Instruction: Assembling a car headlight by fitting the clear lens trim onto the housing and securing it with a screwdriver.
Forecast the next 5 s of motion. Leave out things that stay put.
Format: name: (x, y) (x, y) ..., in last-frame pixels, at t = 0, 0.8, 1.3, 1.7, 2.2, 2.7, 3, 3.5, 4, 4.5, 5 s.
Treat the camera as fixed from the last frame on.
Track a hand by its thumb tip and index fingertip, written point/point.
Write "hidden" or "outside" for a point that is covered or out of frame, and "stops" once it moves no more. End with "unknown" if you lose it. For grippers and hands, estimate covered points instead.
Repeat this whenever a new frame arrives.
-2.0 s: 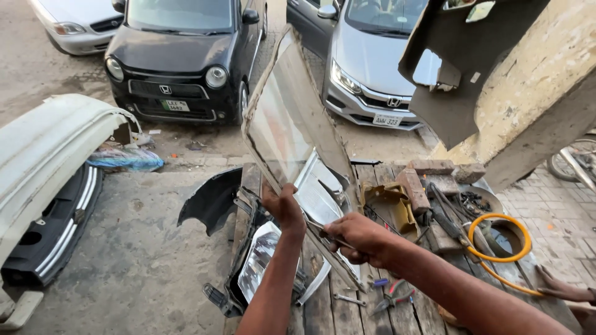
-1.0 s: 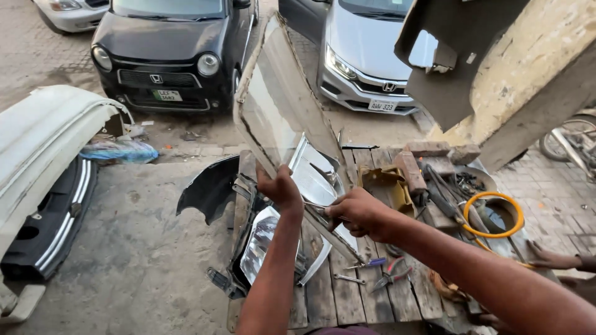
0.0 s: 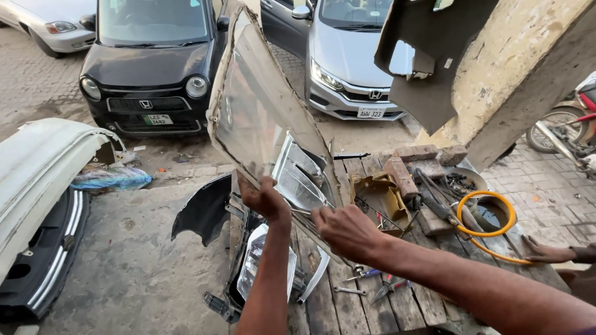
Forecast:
clear headlight lens: (275, 130) (272, 140) (276, 151) (274, 145) (268, 144) (272, 147) (270, 145) (266, 139) stops
red-handled screwdriver: (312, 215) (315, 217) (317, 220) (319, 215) (320, 210) (324, 211) (323, 214) (319, 209) (323, 209) (323, 208) (333, 210)
right hand: (336, 232)/(323, 222) (330, 230)/(324, 228) (333, 226)/(320, 219) (328, 230)/(323, 221) (321, 217)/(317, 213) (324, 214)/(325, 220) (319, 212)/(326, 214) (320, 220)/(315, 214) (319, 218)/(323, 216) (325, 222)/(321, 222) (334, 225)/(330, 214)

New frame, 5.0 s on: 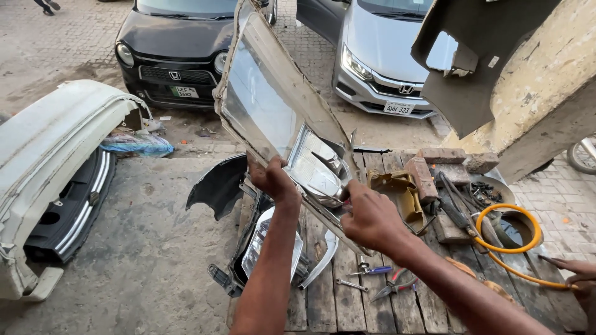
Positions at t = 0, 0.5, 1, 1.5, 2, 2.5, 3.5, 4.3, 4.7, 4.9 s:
clear headlight lens: (284, 123) (294, 127) (298, 127) (300, 132) (296, 132) (298, 131) (302, 132) (299, 115) (297, 116) (293, 115)
chrome reflector insert: (318, 167) (324, 165) (322, 165) (320, 168) (317, 166) (318, 168) (322, 165) (323, 155) (321, 164) (321, 166)
red-handled screwdriver: (345, 201) (319, 189) (322, 190) (315, 192) (316, 197) (317, 202) (320, 192) (321, 179) (333, 171) (410, 154)
left hand: (286, 160)/(248, 144) (293, 163)/(260, 144) (293, 166)/(253, 146) (290, 168)/(254, 153) (285, 169)/(255, 154) (288, 168)/(253, 152) (292, 168)/(259, 144) (292, 159)/(252, 135) (292, 157)/(260, 134) (288, 158)/(258, 139)
right hand: (343, 216)/(341, 205) (308, 197)/(313, 204) (306, 198)/(312, 202) (304, 199)/(313, 202) (303, 202)/(313, 205) (306, 200)/(310, 205) (311, 195)/(318, 204) (311, 190)/(319, 196) (323, 177)/(333, 184) (391, 165)/(398, 168)

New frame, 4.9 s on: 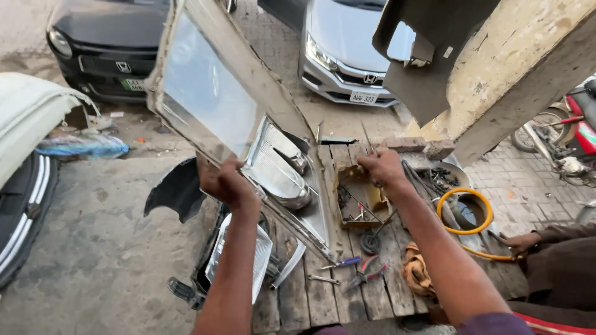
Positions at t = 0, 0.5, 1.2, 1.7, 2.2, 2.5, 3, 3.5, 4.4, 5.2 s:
clear headlight lens: (247, 116) (237, 129) (216, 103) (209, 100) (208, 101) (209, 105) (214, 110) (218, 113) (309, 143) (292, 203)
chrome reflector insert: (281, 169) (275, 169) (256, 148) (250, 146) (251, 147) (251, 152) (254, 156) (257, 159) (285, 177) (256, 204)
red-handled screwdriver: (372, 151) (380, 174) (330, 216) (320, 217) (298, 183) (294, 189) (299, 202) (303, 209) (326, 229) (364, 216)
left hand: (245, 163)/(210, 143) (229, 155)/(197, 149) (216, 143)/(172, 130) (209, 141)/(169, 129) (213, 141)/(173, 129) (210, 148)/(168, 131) (214, 147)/(168, 135) (220, 155)/(181, 137) (208, 154)/(231, 128) (213, 143)/(218, 135)
right hand: (353, 163)/(361, 165) (376, 180)/(379, 182) (333, 224)/(324, 216) (326, 222)/(317, 217) (299, 190)/(296, 146) (292, 186)/(284, 155) (301, 146)/(291, 181) (299, 158)/(303, 188) (320, 188)/(325, 196) (360, 186)/(343, 175)

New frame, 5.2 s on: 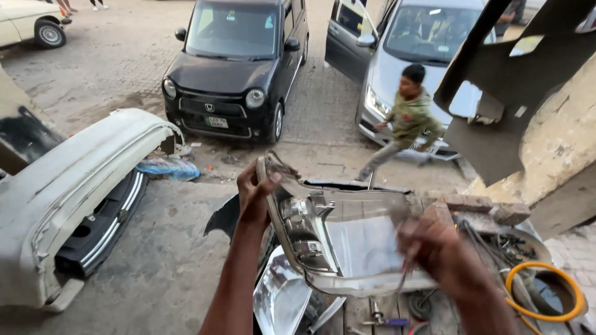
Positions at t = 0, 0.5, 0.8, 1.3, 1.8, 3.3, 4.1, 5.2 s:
clear headlight lens: (340, 237) (356, 273) (355, 274) (361, 279) (373, 285) (374, 297) stops
chrome reflector insert: (307, 233) (315, 258) (320, 261) (329, 267) (339, 272) (340, 279) stops
red-handled screwdriver: (410, 261) (404, 296) (400, 326) (400, 326) (427, 324) (425, 234) (414, 239) (411, 230)
left hand: (280, 175)/(284, 169) (290, 179)/(290, 167) (316, 186)/(309, 177) (318, 195)/(317, 187) (333, 198)/(336, 195) (346, 221)/(343, 198) (341, 220)/(333, 196) (346, 223)/(337, 198)
right hand: (409, 231)/(392, 218) (378, 200)/(378, 199) (336, 256)/(340, 256) (403, 324)/(401, 311) outside (386, 233)/(379, 215) (383, 238)/(372, 227) (397, 235)/(378, 219)

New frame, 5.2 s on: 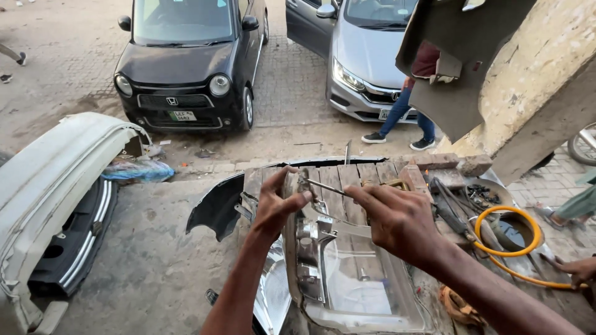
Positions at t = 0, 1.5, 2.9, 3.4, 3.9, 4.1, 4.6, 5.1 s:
clear headlight lens: (346, 265) (347, 268) (389, 256) (394, 256) (391, 262) (390, 254) (383, 251) (381, 253)
chrome reflector insert: (314, 256) (309, 254) (354, 239) (361, 240) (368, 246) (366, 243) (358, 243) (353, 242)
red-handled screwdriver: (352, 195) (344, 188) (398, 176) (430, 172) (417, 167) (408, 170) (402, 182) (400, 182)
left hand: (315, 199)/(305, 176) (295, 190)/(294, 171) (352, 166)/(350, 158) (364, 169)/(362, 158) (384, 182)/(377, 167) (390, 185)/(382, 168) (386, 190)/(377, 173) (382, 195)/(372, 173)
right hand: (364, 203)/(344, 190) (343, 198)/(338, 185) (395, 186)/(392, 169) (421, 178)/(419, 167) (389, 159)/(387, 168) (382, 161)/(382, 174) (371, 165)/(376, 176) (372, 171)/(375, 182)

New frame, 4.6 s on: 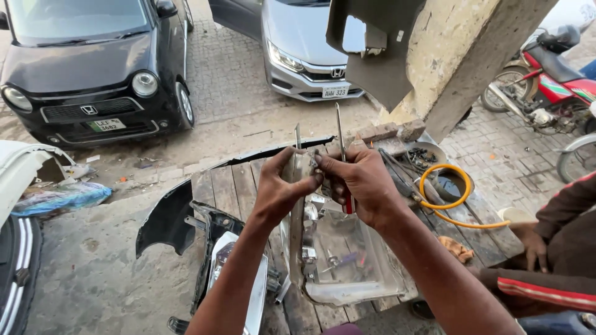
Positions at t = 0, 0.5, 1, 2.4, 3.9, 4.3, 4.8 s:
clear headlight lens: (337, 240) (336, 242) (337, 245) (326, 252) (312, 269) (306, 269) (256, 284)
chrome reflector insert: (312, 237) (307, 237) (308, 241) (295, 245) (336, 261) (332, 255) (348, 221)
red-handled screwdriver: (345, 167) (342, 168) (336, 173) (314, 179) (353, 233) (344, 224) (361, 209)
left hand: (330, 179)/(319, 161) (327, 185)/(315, 163) (326, 184)/(316, 164) (305, 188)/(293, 174) (284, 208)/(264, 195) (256, 210)/(239, 201) (170, 249)/(156, 247)
right hand: (311, 156)/(319, 165) (313, 161)/(319, 172) (311, 162)/(317, 173) (288, 172)/(296, 177) (343, 248)/(339, 227) (337, 236)/(337, 233) (356, 205)/(363, 209)

